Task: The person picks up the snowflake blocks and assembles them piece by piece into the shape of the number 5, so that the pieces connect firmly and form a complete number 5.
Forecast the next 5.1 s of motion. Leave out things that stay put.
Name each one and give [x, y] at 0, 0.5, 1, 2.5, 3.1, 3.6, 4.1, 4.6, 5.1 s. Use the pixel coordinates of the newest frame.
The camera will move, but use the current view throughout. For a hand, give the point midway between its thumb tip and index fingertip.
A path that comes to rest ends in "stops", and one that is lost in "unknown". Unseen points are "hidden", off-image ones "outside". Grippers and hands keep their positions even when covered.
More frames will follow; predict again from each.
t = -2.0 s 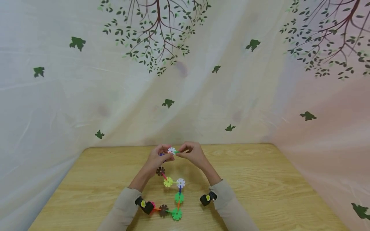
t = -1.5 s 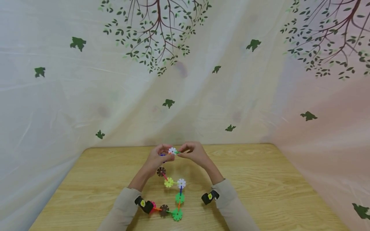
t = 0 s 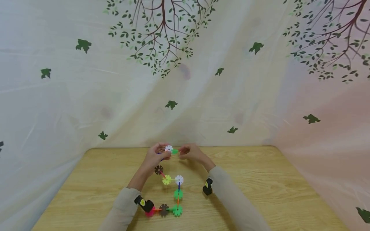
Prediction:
green snowflake block: [175, 152] [175, 152] [175, 152] [176, 154] [179, 158] [184, 159] [187, 156] [187, 154] [188, 151]
right hand: [179, 154] [179, 153] [177, 153] [177, 155] [181, 159] [185, 158] [187, 155] [188, 152] [189, 150]

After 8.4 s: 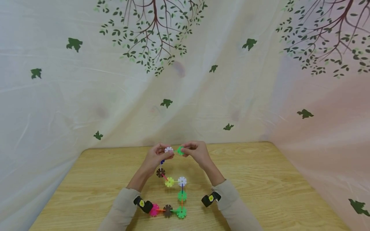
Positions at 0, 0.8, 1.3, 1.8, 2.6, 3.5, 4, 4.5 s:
multicolored snowflake block chain: [170, 182] [171, 183] [170, 183] [170, 183] [173, 180] [182, 166] [180, 167] [177, 168]
green snowflake block: [181, 151] [181, 151] [180, 152] [181, 152] [187, 151] [198, 141] [202, 144] [207, 156]
left hand: [172, 150] [172, 150] [172, 150] [173, 151] [172, 157] [163, 187] [158, 181] [155, 166]
right hand: [181, 148] [181, 148] [181, 148] [182, 150] [188, 149] [199, 139] [203, 142] [206, 156]

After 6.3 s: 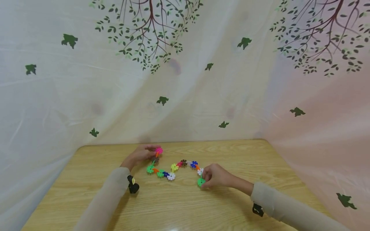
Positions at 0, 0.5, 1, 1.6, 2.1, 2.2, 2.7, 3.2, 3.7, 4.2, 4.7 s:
green snowflake block: [201, 183] [202, 183] [200, 184] [200, 184] [200, 184] [200, 185] [200, 185] [198, 187] [190, 191] [182, 193] [176, 193]
left hand: [159, 150] [158, 150] [158, 151] [155, 154] [151, 163] [151, 164] [150, 168] [150, 165] [151, 161] [155, 158] [160, 153]
right hand: [204, 184] [204, 185] [203, 186] [204, 175] [200, 163] [198, 163] [195, 164] [195, 167] [194, 171] [195, 175] [194, 179]

